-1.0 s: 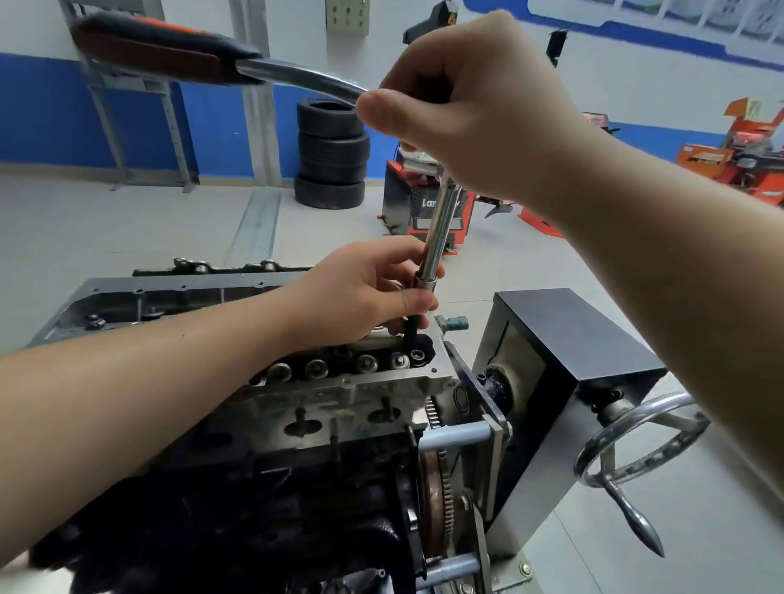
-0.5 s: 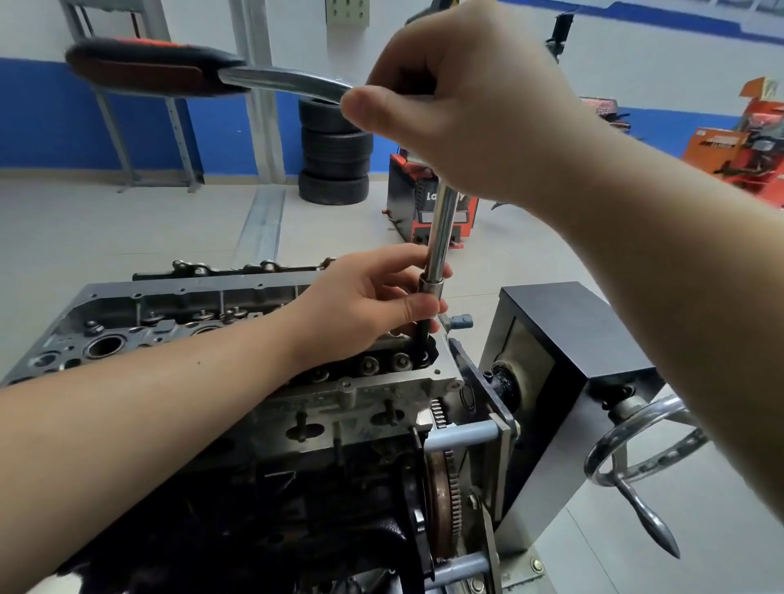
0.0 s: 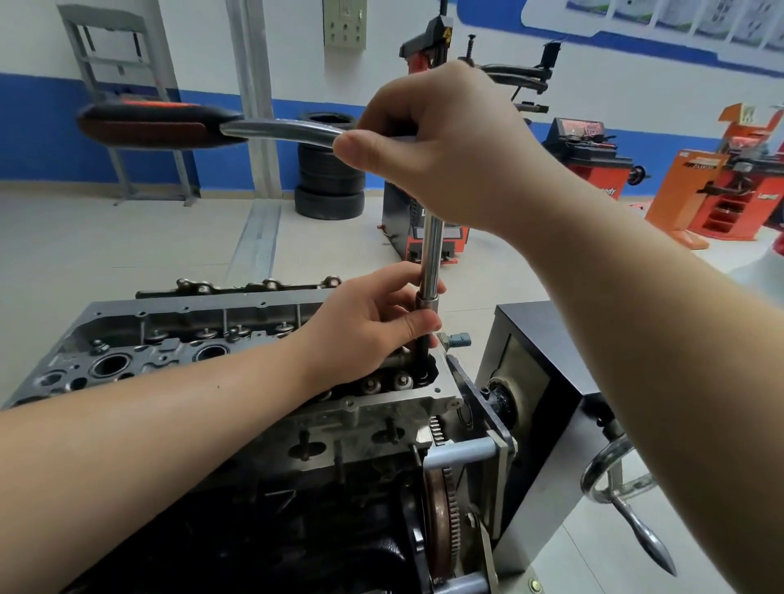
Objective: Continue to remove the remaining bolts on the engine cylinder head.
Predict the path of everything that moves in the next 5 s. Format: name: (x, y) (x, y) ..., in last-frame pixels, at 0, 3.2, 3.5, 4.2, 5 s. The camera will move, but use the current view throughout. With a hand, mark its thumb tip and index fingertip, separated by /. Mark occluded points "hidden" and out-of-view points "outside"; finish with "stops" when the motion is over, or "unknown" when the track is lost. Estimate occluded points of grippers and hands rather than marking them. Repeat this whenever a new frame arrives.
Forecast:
ratchet wrench with red-black handle and socket extension: (328, 136) (333, 152) (345, 145) (381, 176) (348, 142)
left hand: (429, 319)/(438, 292) (444, 327)/(447, 314) (443, 322)/(444, 312) (508, 255)/(451, 269) (497, 258)/(455, 295)
right hand: (340, 132)/(366, 157) (304, 167)/(381, 173) (341, 172)/(414, 179) (392, 206)/(467, 198) (328, 158)/(402, 173)

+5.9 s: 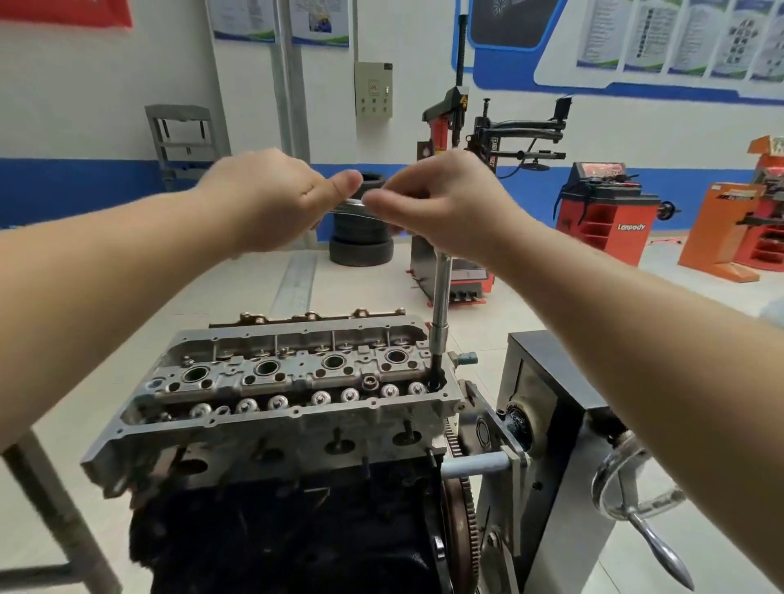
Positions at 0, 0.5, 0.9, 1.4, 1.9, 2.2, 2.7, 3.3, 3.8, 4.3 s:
ratchet wrench with red-black handle and socket extension: (358, 206) (403, 229) (374, 213) (383, 212) (387, 220) (379, 208) (384, 221) (380, 212) (386, 209) (390, 222)
left hand: (358, 169)/(308, 222) (383, 259)/(338, 253) (331, 219)/(300, 231) (337, 204)/(299, 222) (321, 232)/(286, 242) (355, 208)/(337, 222) (334, 236)/(287, 237) (361, 180)/(316, 227) (364, 165)/(334, 220) (374, 226)/(351, 216)
right hand: (367, 178)/(382, 208) (424, 256)/(430, 293) (409, 261)/(417, 291) (412, 270)/(434, 306) (414, 276)/(437, 311) (400, 281)/(431, 310) (436, 284)/(425, 314) (455, 249)/(434, 313) (457, 252)/(436, 315) (462, 254)/(430, 313)

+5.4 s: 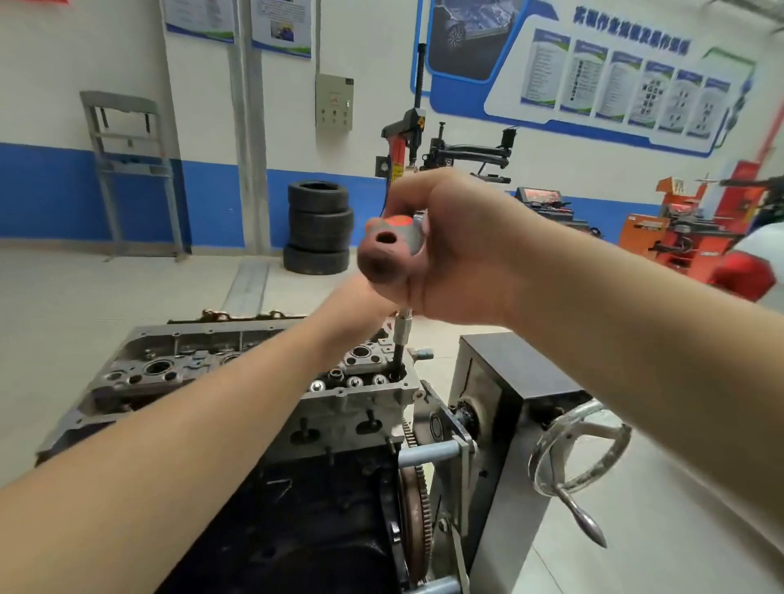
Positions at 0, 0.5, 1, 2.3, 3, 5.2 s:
ratchet wrench with red-black handle and socket extension: (398, 227) (481, 235) (475, 219) (474, 225) (466, 231) (468, 234)
left hand: (415, 294)/(429, 290) (447, 285)/(424, 317) (434, 287)/(426, 305) (433, 303)/(426, 322) (429, 320)/(411, 327) (432, 249)/(440, 253)

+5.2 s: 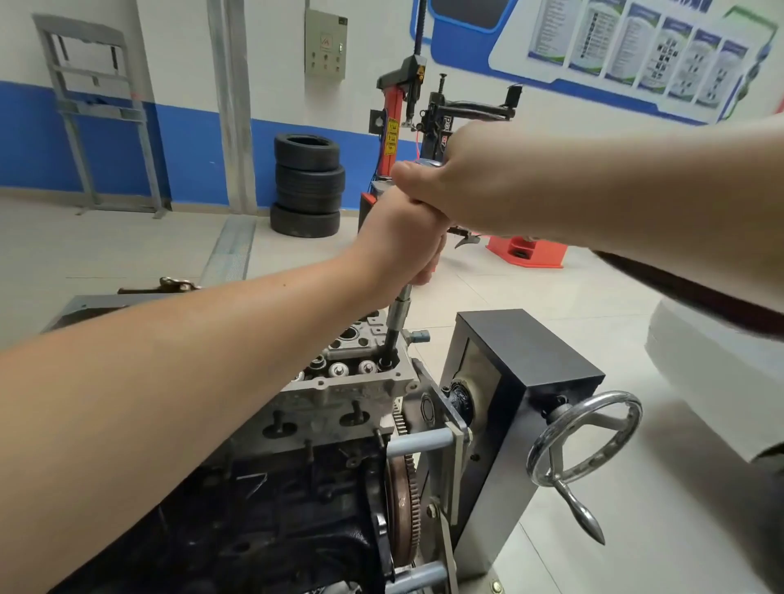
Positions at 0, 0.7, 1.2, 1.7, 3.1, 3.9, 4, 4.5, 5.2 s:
ratchet wrench with red-black handle and socket extension: (484, 196) (487, 185) (489, 182) (489, 186) (491, 178) (464, 173) (471, 173) (460, 171) (455, 167)
left hand: (436, 214)/(446, 220) (431, 225)/(415, 240) (409, 232)/(426, 224) (437, 228)/(449, 261) (424, 267)/(412, 281) (416, 260)/(408, 286) (436, 269)/(425, 290) (418, 257)/(415, 289) (417, 239)/(418, 274)
right hand: (396, 158)/(464, 197) (389, 169)/(452, 168) (367, 178)/(434, 172) (377, 168)/(453, 175) (380, 158)/(452, 189) (382, 146)/(431, 187) (368, 151)/(431, 187) (391, 138)/(427, 176) (372, 138)/(412, 189)

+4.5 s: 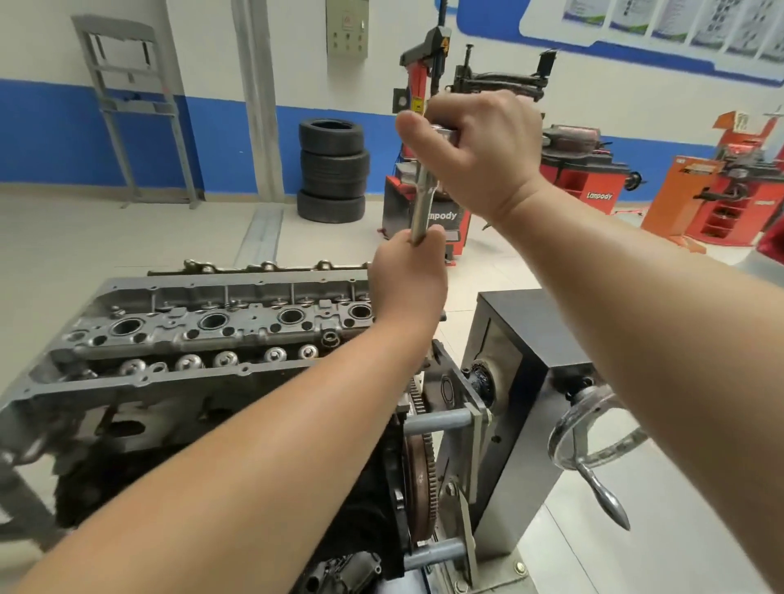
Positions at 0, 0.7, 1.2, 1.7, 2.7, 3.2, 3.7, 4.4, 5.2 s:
ratchet wrench with red-black handle and socket extension: (472, 137) (467, 134) (472, 135) (496, 143) (511, 146) (477, 136) (481, 137) (467, 134) (526, 163)
left hand: (431, 232)/(427, 265) (429, 214)/(430, 249) (436, 223)/(433, 254) (453, 245)/(410, 256) (472, 236)/(462, 262) (430, 223)/(438, 257) (439, 235)/(446, 262) (430, 232)/(426, 268) (467, 237)/(473, 260)
right hand: (395, 104)/(438, 145) (376, 105)/(421, 160) (377, 114)/(433, 146) (352, 130)/(443, 157) (380, 121)/(440, 155) (373, 115)/(426, 144) (385, 111)/(431, 140) (369, 104)/(407, 147) (385, 137)/(448, 152)

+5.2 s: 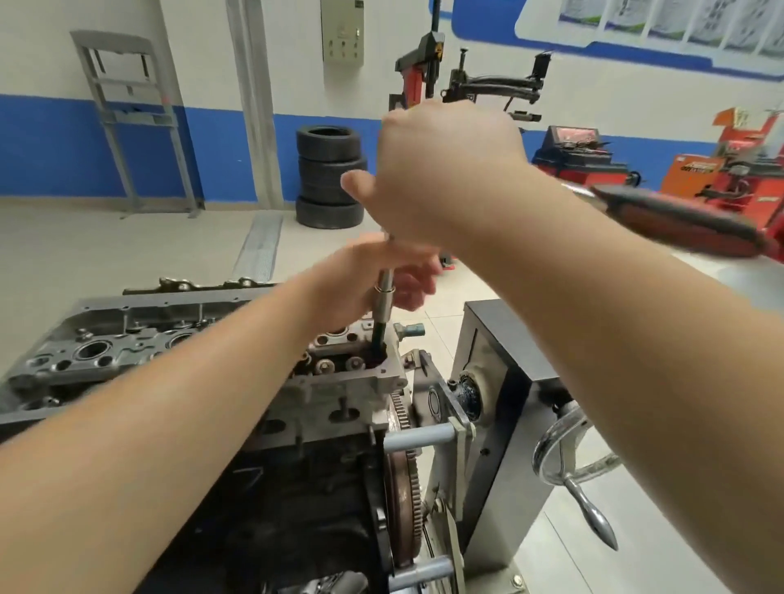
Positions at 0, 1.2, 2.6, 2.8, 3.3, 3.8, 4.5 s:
ratchet wrench with red-black handle and socket extension: (490, 178) (462, 164) (476, 161) (455, 152) (451, 149) (472, 164) (468, 166)
left hand: (434, 254)/(443, 277) (399, 239)/(410, 260) (401, 199)/(410, 207) (427, 206)/(433, 209) (402, 209)/(409, 223) (418, 233)/(414, 237) (428, 228)/(415, 258)
right hand: (344, 154)/(410, 168) (345, 152)/(376, 147) (443, 153)/(450, 166) (421, 153)/(432, 158) (419, 157)/(434, 159) (426, 172)/(436, 176) (444, 161)/(451, 164)

